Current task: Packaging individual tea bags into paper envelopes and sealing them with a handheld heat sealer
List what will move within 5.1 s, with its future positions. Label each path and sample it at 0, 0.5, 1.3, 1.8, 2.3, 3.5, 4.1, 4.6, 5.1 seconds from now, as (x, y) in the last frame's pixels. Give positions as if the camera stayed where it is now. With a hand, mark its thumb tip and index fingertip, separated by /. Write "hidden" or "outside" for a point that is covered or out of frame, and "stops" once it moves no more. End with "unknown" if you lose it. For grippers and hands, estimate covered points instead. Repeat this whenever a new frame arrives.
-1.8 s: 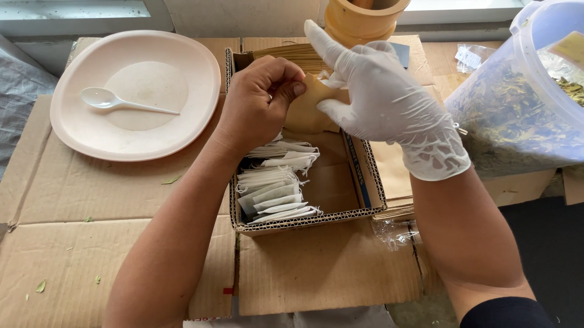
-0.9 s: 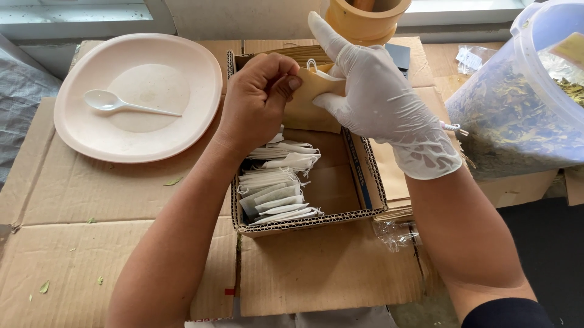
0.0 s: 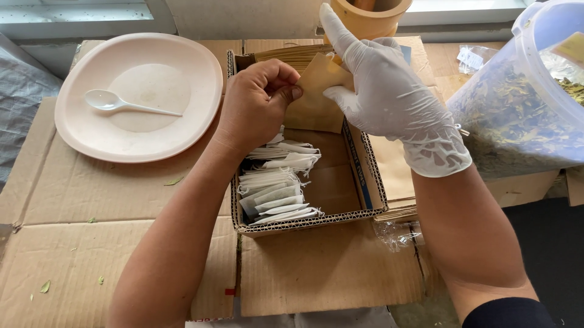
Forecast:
left hand: (299, 92)/(299, 90) (292, 98)/(299, 93) (297, 96)/(302, 85) (298, 96)/(300, 87) (301, 92)/(303, 89) (306, 91)/(293, 82) (295, 74)/(292, 75) (295, 74)/(287, 77) (291, 72)/(283, 79)
right hand: (332, 92)/(327, 8) (339, 90)/(330, 5) (329, 89)/outside (328, 81)/outside (325, 88)/(319, 5) (314, 82)/(311, 21) (308, 83)/(304, 21) (321, 77)/(309, 20) (319, 72)/(322, 18)

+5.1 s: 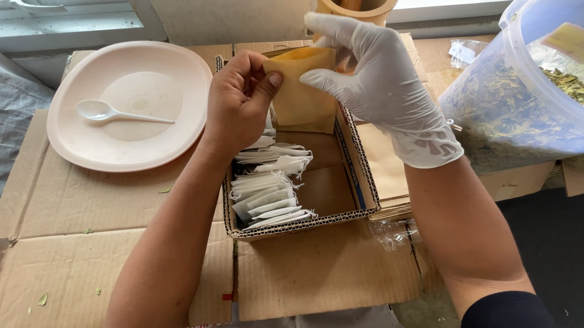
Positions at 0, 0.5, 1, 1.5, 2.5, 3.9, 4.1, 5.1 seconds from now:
brown paper envelope: (302, 93) (303, 102) (304, 107) (310, 112) (306, 108) (307, 89) stops
pink handheld heat sealer: hidden hidden hidden hidden hidden (424, 123) (424, 115) (400, 65)
left hand: (278, 74)/(270, 81) (292, 87)/(281, 90) (294, 93)/(282, 99) (291, 95)/(283, 84) (287, 86)/(278, 77) (455, 113)/(386, 115) (460, 121)/(395, 119) (383, 90)/(376, 16)
right hand: (305, 74)/(305, 19) (308, 84)/(302, 55) (322, 91)/(306, 72) (325, 97)/(308, 69) (318, 91)/(305, 65) (425, 134)/(406, 106) (414, 136)/(399, 115) (433, 97)/(427, 85)

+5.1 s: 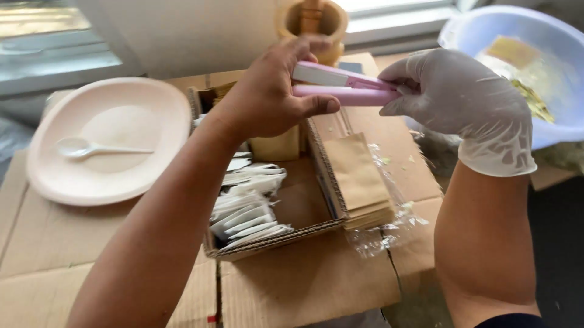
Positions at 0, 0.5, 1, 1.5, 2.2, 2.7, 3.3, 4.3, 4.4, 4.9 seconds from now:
brown paper envelope: (276, 144) (276, 144) (276, 125) (275, 130) (274, 131) (273, 130) (272, 127) (274, 130) stops
pink handheld heat sealer: (347, 87) (286, 95) (295, 89) (287, 105) (283, 106) (279, 107) (278, 100) stops
left hand: (339, 108)/(326, 45) (279, 132)/(246, 51) (258, 122)/(249, 111) (263, 128)/(251, 115) (264, 126)/(256, 120) (264, 128)/(257, 116) (263, 123)/(249, 111) (266, 123)/(252, 107) (264, 121)/(251, 108) (268, 127)/(247, 98)
right hand: (386, 110)/(382, 100) (298, 122)/(281, 74) (292, 114)/(291, 77) (283, 123)/(285, 103) (279, 125)/(277, 99) (276, 115)/(295, 119) (275, 109)/(286, 111) (269, 114)/(286, 116) (269, 115)/(283, 115) (270, 112)/(278, 104)

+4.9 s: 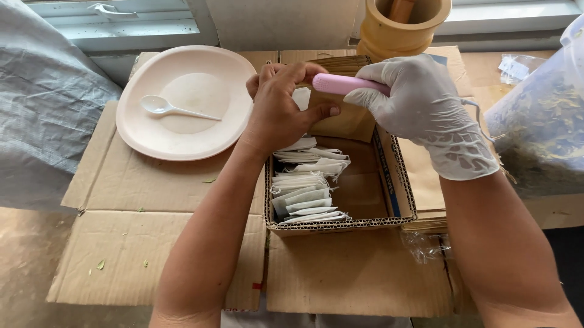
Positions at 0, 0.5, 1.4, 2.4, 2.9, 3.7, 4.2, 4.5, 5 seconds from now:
left hand: (341, 111)/(325, 78) (342, 107)/(327, 86) (334, 108)/(328, 91) (331, 104)/(328, 84) (334, 108)/(328, 91) (335, 114)/(331, 101) stops
right hand: (348, 95)/(356, 88) (348, 96)/(360, 95) (350, 96)/(362, 93) (350, 93)/(362, 93) (350, 96)/(363, 95) (349, 96)/(363, 93) (353, 98)/(360, 92) (350, 97)/(360, 95) (351, 98)/(365, 100)

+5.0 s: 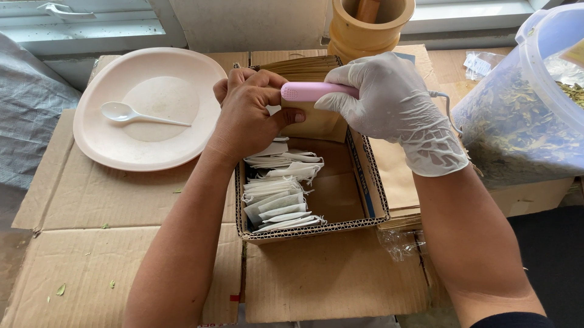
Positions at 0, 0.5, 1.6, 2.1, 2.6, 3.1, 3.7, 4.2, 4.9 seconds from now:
pink handheld heat sealer: (323, 92) (324, 91) (325, 91) (326, 90) (339, 72) (339, 73) (356, 69) (368, 76) (431, 86)
left hand: (306, 115)/(303, 105) (306, 112)/(304, 102) (306, 111)/(303, 99) (308, 120)/(302, 107) (304, 119)/(290, 112) (303, 115)/(294, 110) (298, 91)/(299, 69) (331, 87)/(325, 56) (404, 90)/(396, 81)
right hand: (319, 100)/(334, 101) (320, 99)/(336, 102) (320, 98)/(338, 106) (323, 101)/(330, 100) (333, 87)/(341, 86) (334, 87)/(339, 81) (348, 89)/(356, 83) (358, 101)/(369, 88) (405, 98)/(444, 105)

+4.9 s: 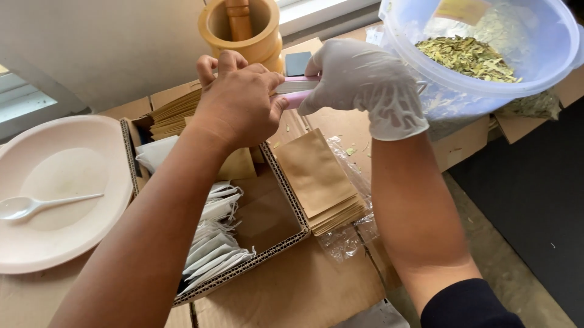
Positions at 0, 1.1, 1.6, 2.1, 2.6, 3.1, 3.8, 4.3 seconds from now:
brown paper envelope: (233, 159) (233, 159) (233, 159) (221, 146) (183, 128) (200, 139) (204, 143) (214, 148)
pink handheld heat sealer: (301, 91) (317, 120) (319, 117) (328, 123) stops
left hand: (286, 98)/(282, 89) (286, 114)/(276, 114) (286, 116)/(275, 109) (211, 139)/(211, 113) (145, 121)/(140, 127) (174, 149)/(153, 111) (154, 161)/(163, 150) (190, 155)/(183, 132)
right hand: (284, 109)/(322, 104) (298, 113)/(312, 92) (297, 116)/(297, 92) (264, 126)/(263, 112) (208, 142)/(187, 110) (226, 134)/(193, 100) (226, 140)/(194, 114) (232, 148)/(212, 120)

